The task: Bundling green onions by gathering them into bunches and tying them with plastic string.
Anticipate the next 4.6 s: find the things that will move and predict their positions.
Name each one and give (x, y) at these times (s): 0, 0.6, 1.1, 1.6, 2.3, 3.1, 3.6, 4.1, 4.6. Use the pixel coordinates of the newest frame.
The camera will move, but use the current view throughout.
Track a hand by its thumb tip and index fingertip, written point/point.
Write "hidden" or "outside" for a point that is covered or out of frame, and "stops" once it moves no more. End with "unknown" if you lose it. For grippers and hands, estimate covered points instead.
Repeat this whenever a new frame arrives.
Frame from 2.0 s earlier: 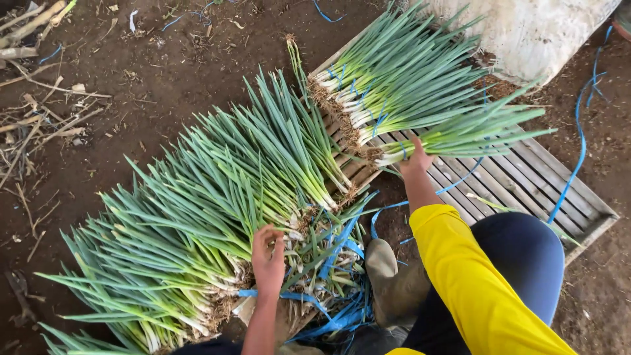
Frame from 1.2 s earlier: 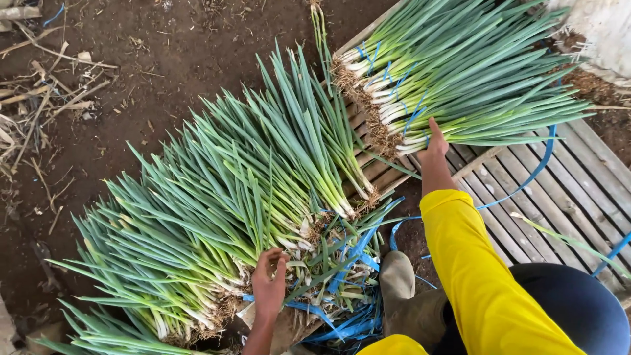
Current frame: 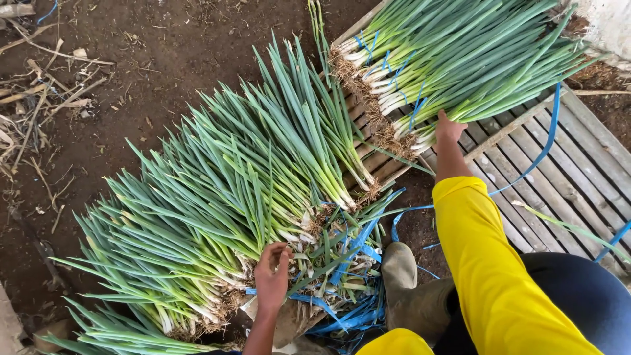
green onion bundle tied with blue string: (479, 106) (474, 115) (475, 127) stops
untied bunch of green onions: hidden hidden hidden (280, 209) (280, 209) (276, 196) (239, 240) (199, 313) (212, 303)
left hand: (289, 256)/(288, 245) (285, 260)/(286, 249) (258, 295)/(265, 285) (245, 309)/(248, 298) (216, 320)/(217, 309) (207, 305)/(208, 296) (224, 299)/(232, 287) (257, 326)/(264, 349) (273, 312)/(279, 348)
right hand: (443, 110)/(460, 122) (430, 122)/(453, 131) (429, 141)/(445, 144) (350, 186)/(347, 182) (313, 272)/(311, 264) (297, 240)/(307, 226) (270, 304)/(285, 261) (288, 326)/(281, 300) (294, 311)/(291, 290)

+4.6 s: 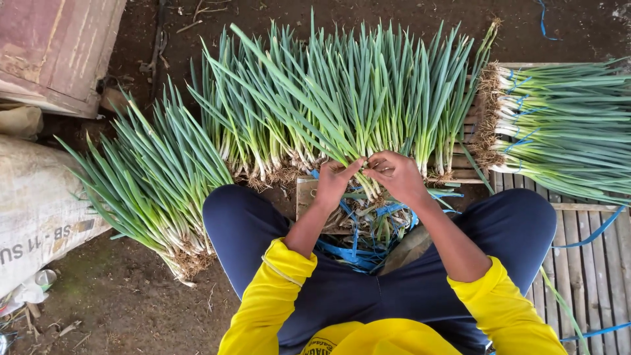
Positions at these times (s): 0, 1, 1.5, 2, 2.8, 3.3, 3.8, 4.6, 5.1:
untied bunch of green onions: (320, 123) (329, 123) (337, 118) (335, 121) (313, 124) (307, 124) (323, 122) (326, 122) (320, 121)
left hand: (361, 156)/(344, 181) (356, 153)/(343, 180) (353, 154)/(343, 178) (352, 155)/(347, 176) (343, 150)/(347, 159) (341, 149)/(347, 146) (354, 154)/(358, 156) (358, 158)/(358, 156) (350, 158)/(346, 156)
right hand: (366, 172)/(371, 160) (365, 164)/(365, 160) (367, 167)/(370, 164) (366, 167)/(365, 163) (369, 166)/(369, 161) (377, 155)/(377, 145) (367, 172)/(368, 167) (370, 168)/(369, 169) (377, 160)/(372, 163)

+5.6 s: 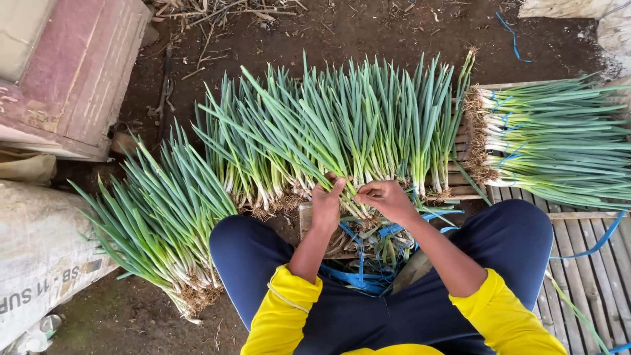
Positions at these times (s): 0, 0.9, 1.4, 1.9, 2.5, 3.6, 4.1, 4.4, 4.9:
untied bunch of green onions: (309, 146) (312, 147) (313, 144) (314, 153) (319, 152) (318, 155) (318, 152) stops
left hand: (340, 180)/(337, 178) (343, 179)/(339, 181) (345, 179)/(341, 179) (352, 179)/(341, 180) (355, 181)/(345, 184) (358, 183)/(346, 183) (353, 180)/(347, 184) (357, 183)/(350, 184) (352, 179)/(349, 186)
right hand: (359, 199)/(358, 196) (369, 186)/(361, 190) (357, 205)/(360, 195) (356, 201)/(359, 198) (353, 197)/(357, 191) (356, 192)/(358, 191) (365, 185)/(363, 181) (358, 194)/(361, 193) (365, 185)/(359, 188)

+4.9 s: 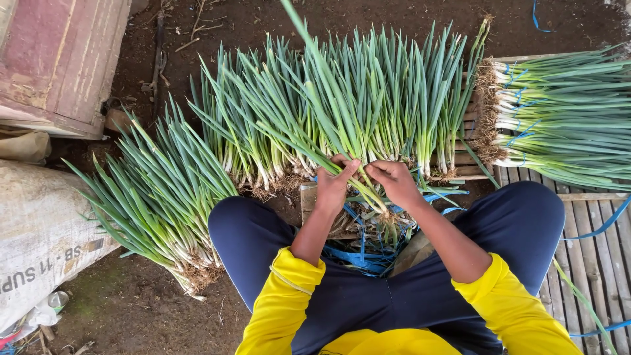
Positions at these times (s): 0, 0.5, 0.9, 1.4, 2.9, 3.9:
untied bunch of green onions: (323, 131) (317, 131) (308, 131) (302, 132) stops
left hand: (356, 162)/(353, 169) (354, 159)/(350, 168) (346, 157)/(344, 161) (360, 163)/(345, 187) (355, 166)/(354, 167) (346, 156)/(351, 161)

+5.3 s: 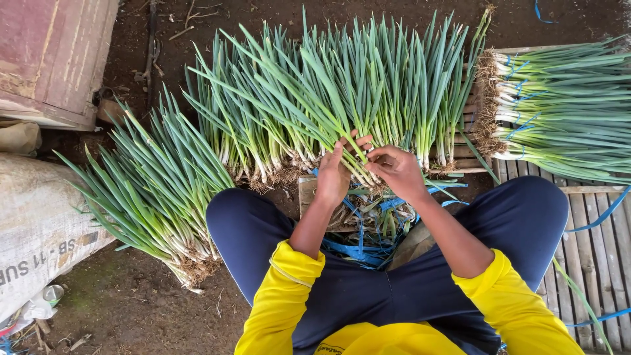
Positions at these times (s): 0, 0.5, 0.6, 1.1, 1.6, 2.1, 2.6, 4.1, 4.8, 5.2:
untied bunch of green onions: (314, 113) (317, 113) (316, 112) (304, 115) (318, 117) (312, 120) (320, 120) (343, 113) stops
left hand: (338, 142)/(356, 131) (343, 144)/(358, 133) (343, 143)/(359, 133) (326, 142)/(343, 131) (347, 150)/(350, 135) (343, 151)/(346, 137) (350, 152)/(352, 142) (354, 150)/(353, 141) (361, 153)/(357, 144) (362, 155)/(358, 149)
right hand: (367, 167)/(367, 157) (366, 165)/(360, 161) (367, 166)/(364, 164) (390, 148)/(389, 141) (366, 171)/(364, 170) (387, 156)/(387, 144) (372, 164)/(371, 161) (372, 164)/(376, 150) (369, 164)/(371, 157) (372, 160)/(372, 156)

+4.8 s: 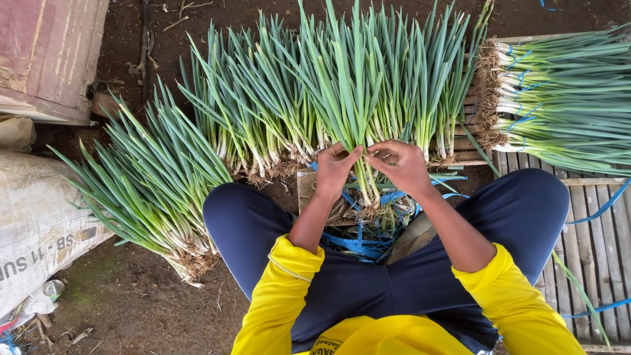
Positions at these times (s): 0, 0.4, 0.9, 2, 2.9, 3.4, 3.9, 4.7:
untied bunch of green onions: (346, 108) (341, 109) (337, 105) (284, 102) (324, 109) (296, 116) (270, 120) (342, 110)
left hand: (359, 147)/(356, 138) (360, 149)/(356, 144) (352, 141)/(352, 138) (316, 131)/(318, 123) (350, 147)/(354, 136) (335, 137)/(342, 132) (294, 130)/(301, 124) (350, 141)/(363, 140)
right hand: (368, 159)/(370, 151) (371, 155)/(371, 151) (370, 162)/(368, 160) (367, 174)/(364, 169) (368, 160)/(363, 159) (376, 149)/(371, 153) (375, 156)/(374, 157) (357, 192)/(358, 193)

